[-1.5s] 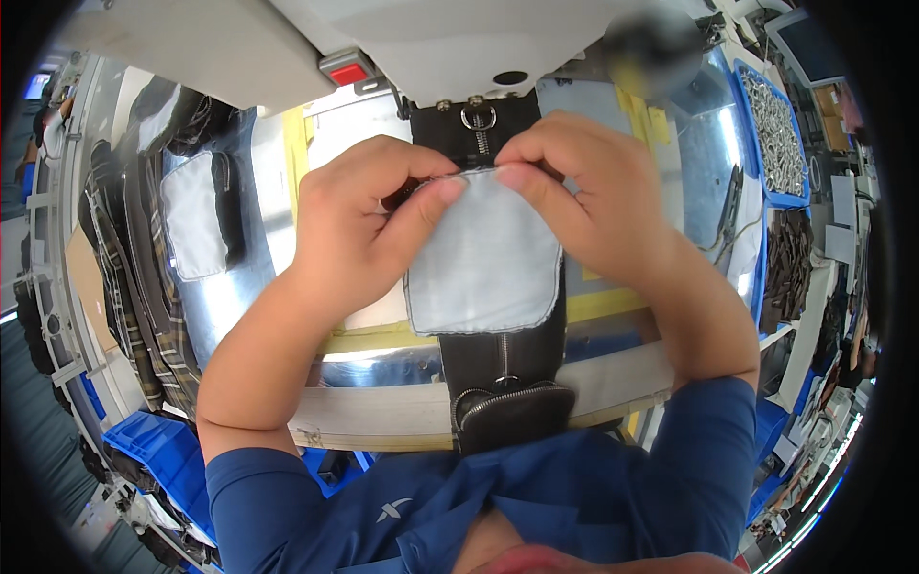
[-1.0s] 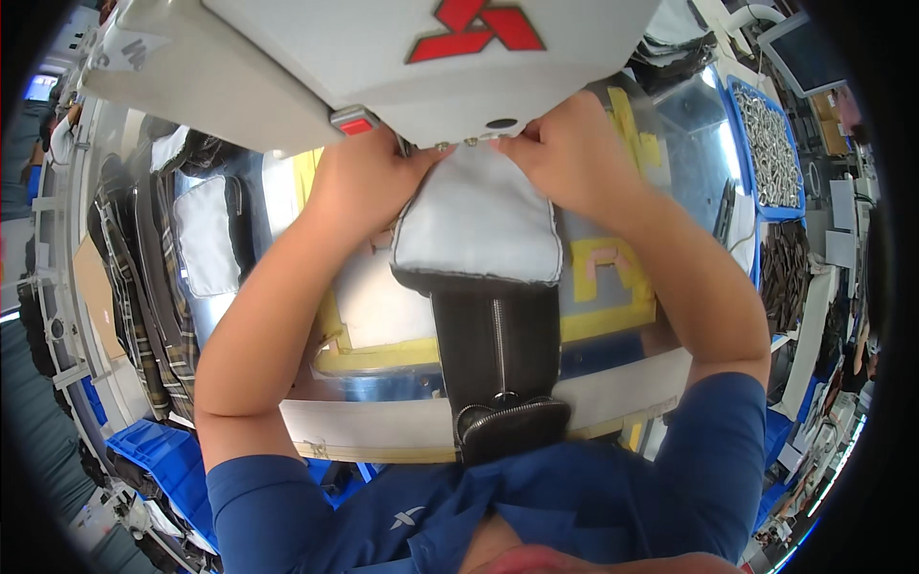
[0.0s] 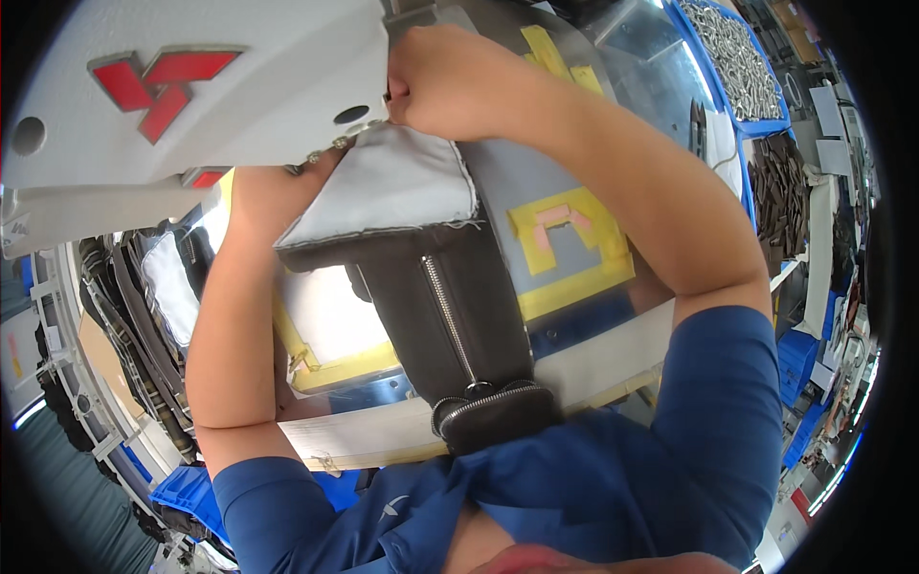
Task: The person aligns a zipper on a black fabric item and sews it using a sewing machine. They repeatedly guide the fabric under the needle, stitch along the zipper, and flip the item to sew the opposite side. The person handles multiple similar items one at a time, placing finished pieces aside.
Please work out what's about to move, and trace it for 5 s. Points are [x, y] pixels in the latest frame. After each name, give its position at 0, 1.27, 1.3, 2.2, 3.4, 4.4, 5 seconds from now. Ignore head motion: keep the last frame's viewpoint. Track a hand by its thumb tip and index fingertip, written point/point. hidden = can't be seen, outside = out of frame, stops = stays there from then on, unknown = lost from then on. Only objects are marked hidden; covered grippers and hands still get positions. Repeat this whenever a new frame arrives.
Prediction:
gray-lined black zip pouch: [391, 189] [416, 196] [416, 195] [420, 192] [424, 201] [401, 204] [398, 204]
black zippered panel with attached pouch: [442, 304] [462, 298] [463, 297] [465, 295] [452, 312] [436, 323] [438, 325]
left hand: [345, 142]/[331, 117] [351, 162]/[335, 134] [351, 162]/[335, 135] [353, 169]/[340, 140] [417, 295]/[428, 195] [401, 304]/[399, 218] [412, 308]/[405, 217]
right hand: [419, 109]/[422, 102] [417, 104]/[440, 101] [416, 103]/[440, 100] [428, 101]/[450, 97] [419, 99]/[436, 95] [419, 117]/[394, 93] [407, 114]/[386, 86]

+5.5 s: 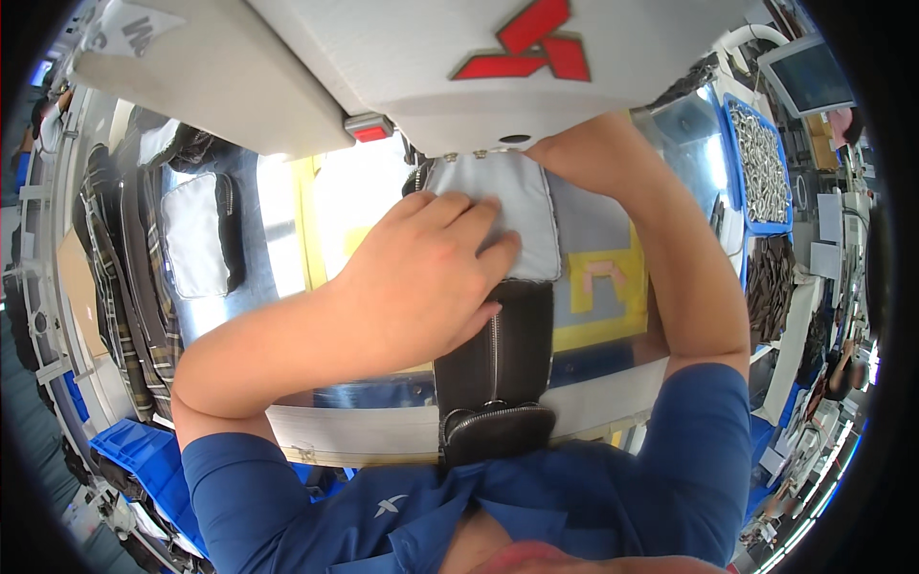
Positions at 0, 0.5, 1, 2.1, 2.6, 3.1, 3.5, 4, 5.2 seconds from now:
gray-lined black zip pouch: [495, 215] [497, 218] [707, 216] hidden hidden hidden hidden hidden hidden
black zippered panel with attached pouch: [495, 333] [490, 318] [593, 345] hidden hidden hidden hidden hidden hidden
black and plaid zippered panel: hidden hidden hidden hidden hidden [133, 261] [126, 268] [520, 353] [508, 388]
left hand: [478, 309]/[507, 241] [470, 465]/[505, 450] [439, 463]/[457, 455] [552, 355]/[560, 330] [524, 367]/[518, 341] [163, 281]/[150, 287] [126, 299]/[122, 276] [379, 369]/[341, 365] [515, 386]/[527, 335]
right hand: [528, 131]/[530, 129] [555, 230]/[565, 182] [725, 260]/[732, 234] unknown

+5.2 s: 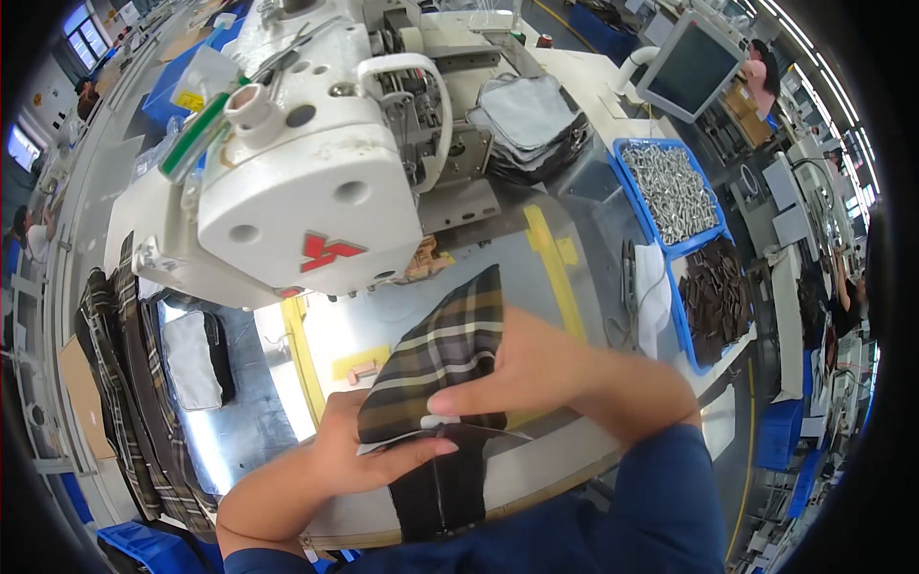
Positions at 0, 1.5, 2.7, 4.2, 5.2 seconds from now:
black and plaid zippered panel: [439, 452] [439, 469] [435, 483] [432, 498] [428, 497]
left hand: [448, 451]/[445, 409] [415, 467]/[428, 472] [410, 484]/[417, 486] [399, 498]/[420, 476] [426, 474]/[430, 452]
right hand: [436, 409]/[407, 355] [420, 430]/[405, 389] [470, 469]/[442, 453] [473, 476]/[454, 467] [461, 481]/[444, 466]

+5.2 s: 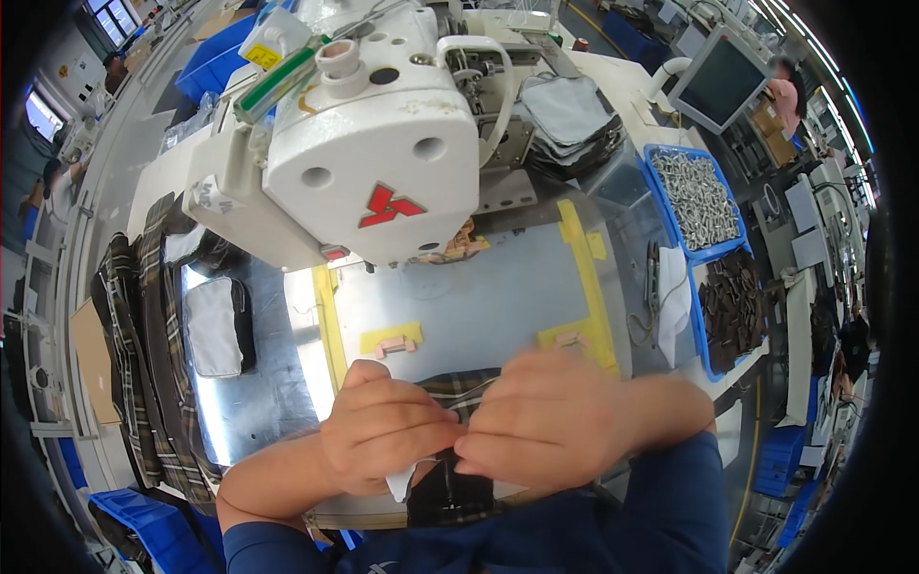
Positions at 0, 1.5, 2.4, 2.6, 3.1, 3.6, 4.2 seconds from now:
black and plaid zippered panel: [451, 474] [480, 382] [481, 382] [482, 389] [482, 391] [473, 377] [472, 377]
left hand: [449, 451]/[457, 428] [452, 355]/[421, 282] [468, 380]/[455, 290] [470, 383]/[457, 293] [463, 382]/[453, 290] [451, 374]/[443, 286] [452, 371]/[443, 285]
right hand: [487, 458]/[474, 440] [472, 274]/[496, 271] [478, 304]/[488, 261] [464, 346]/[469, 291] [462, 351]/[469, 293] [677, 256]/[681, 257] [722, 265]/[732, 260]

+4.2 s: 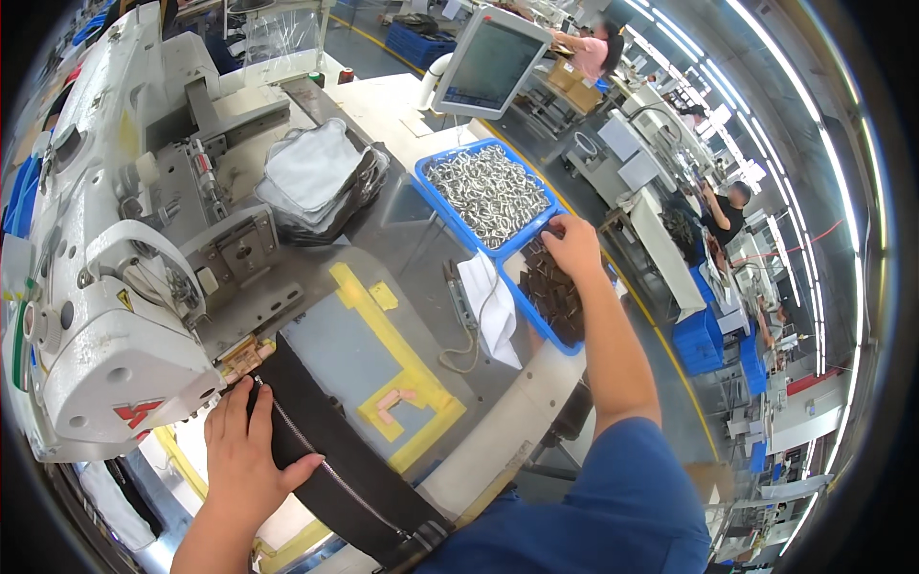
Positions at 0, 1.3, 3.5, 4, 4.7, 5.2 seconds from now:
black and plaid zippered panel: [330, 462] [340, 476] [317, 479] [308, 486] [314, 488] [338, 473]
small brown fabric tab: [553, 230] [283, 394] [254, 385] hidden hidden [273, 387]
left hand: [312, 463]/[260, 393] [331, 464]/[309, 426] [303, 460]/[241, 396] [301, 465]/[242, 410] [304, 463]/[243, 407] [321, 465]/[265, 402]
right hand: [540, 238]/[550, 228] [302, 396]/[281, 385] [282, 404]/[261, 388] [280, 415]/[254, 395] [289, 419]/[261, 397] [302, 415]/[291, 392]

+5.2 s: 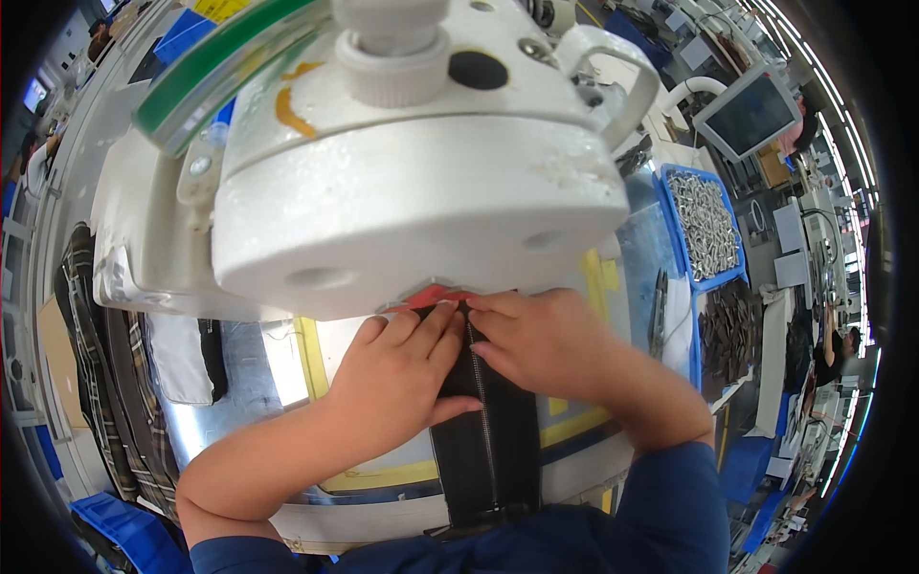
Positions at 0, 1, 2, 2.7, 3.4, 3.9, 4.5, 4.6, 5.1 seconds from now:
black and plaid zippered panel: [484, 423] [475, 401] [486, 425] [486, 424] [486, 421] [485, 420] [451, 417] stops
silver metal D-ring: hidden [699, 249] hidden hidden hidden [451, 304] hidden hidden hidden
left hand: [465, 407]/[449, 319] [460, 395]/[444, 318] [471, 399]/[460, 327] [478, 399]/[466, 321] [473, 398]/[462, 321] [468, 392]/[458, 314] [445, 376]/[424, 308] [447, 377]/[424, 309] [446, 374]/[416, 321]
right hand: [483, 351]/[482, 323] [692, 252]/[696, 249] [488, 324]/[484, 308] [478, 278]/[461, 265] [497, 320]/[482, 298] [497, 322]/[478, 294] [457, 313]/[452, 302] stops

